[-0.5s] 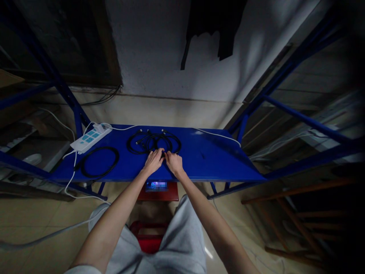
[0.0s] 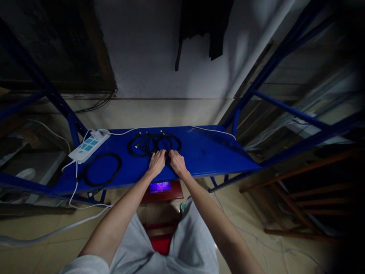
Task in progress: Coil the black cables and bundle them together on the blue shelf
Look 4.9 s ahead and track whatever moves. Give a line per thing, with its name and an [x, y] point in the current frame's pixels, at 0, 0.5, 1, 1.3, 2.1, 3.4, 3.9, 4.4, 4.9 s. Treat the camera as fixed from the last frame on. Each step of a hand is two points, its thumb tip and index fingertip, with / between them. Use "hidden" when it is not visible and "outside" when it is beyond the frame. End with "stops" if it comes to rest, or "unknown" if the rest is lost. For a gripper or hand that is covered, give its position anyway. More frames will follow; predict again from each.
coiled black power cord with plug: [160, 145] [160, 146] [160, 147] [161, 146] [166, 147] [168, 145] [170, 151] [165, 161] [146, 153]
left hand: [166, 156]/[167, 153] [167, 157]/[168, 153] [168, 157]/[167, 155] [169, 157]/[166, 157] [170, 158]/[167, 159] [169, 156]/[168, 155] [174, 163]/[172, 161] [168, 176]/[166, 174] [151, 169]/[149, 169]
right hand: [170, 155]/[168, 155] [171, 154]/[169, 155] [189, 149]/[186, 150] [205, 148]/[202, 149] [191, 155]/[186, 149] [169, 141]/[165, 140] [203, 148]/[203, 149] [176, 155]/[174, 149] [163, 147]/[160, 137]

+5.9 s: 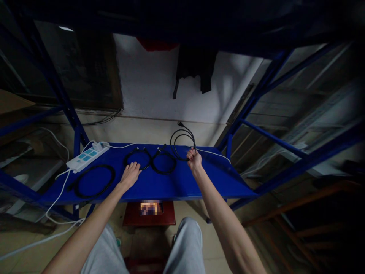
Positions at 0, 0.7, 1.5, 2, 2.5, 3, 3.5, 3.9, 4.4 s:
coiled black power cord with plug: [158, 157] [176, 159] [175, 134] [168, 155] [165, 158] stops
large thick black cable coil: [94, 181] [94, 181] [94, 181] [94, 181] [94, 181] [94, 178] [89, 178] [100, 161] [149, 164]
left hand: [142, 170]/[140, 168] [154, 169]/[156, 169] [140, 166]/[142, 165] [142, 165]/[143, 165] [142, 167]/[143, 165] [104, 182]/[104, 179] [99, 188]/[99, 186] [110, 163]/[106, 167] [156, 174]/[154, 175]

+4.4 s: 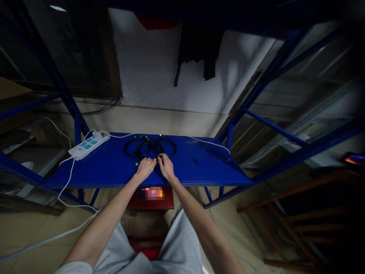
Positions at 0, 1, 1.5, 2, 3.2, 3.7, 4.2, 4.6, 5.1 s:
right hand: [159, 157]/[158, 156] [155, 158]/[159, 163] [159, 156]/[159, 161] [159, 156]/[159, 159] stops

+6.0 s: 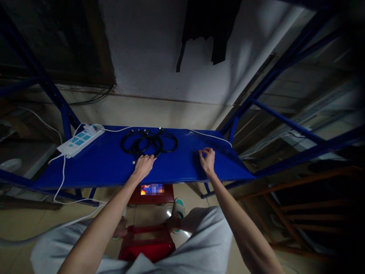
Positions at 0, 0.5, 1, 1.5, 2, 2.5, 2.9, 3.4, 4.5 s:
large thick black cable coil: [148, 148] [147, 148] [148, 146] [134, 130] [147, 149] stops
left hand: [156, 158]/[153, 160] [155, 158]/[152, 161] [151, 158]/[149, 162] [127, 134]/[127, 147] [135, 135]/[128, 146] [143, 137]/[142, 131] [160, 159]/[158, 156] [157, 162]/[155, 162] [155, 160]/[154, 161]
right hand: [201, 151]/[200, 152] [187, 153]/[184, 150] [167, 151]/[167, 139] [164, 148]/[164, 141] [162, 145]/[159, 143] [157, 154]/[161, 161] [159, 152]/[160, 159] [160, 157]/[161, 163] [160, 158]/[158, 163]

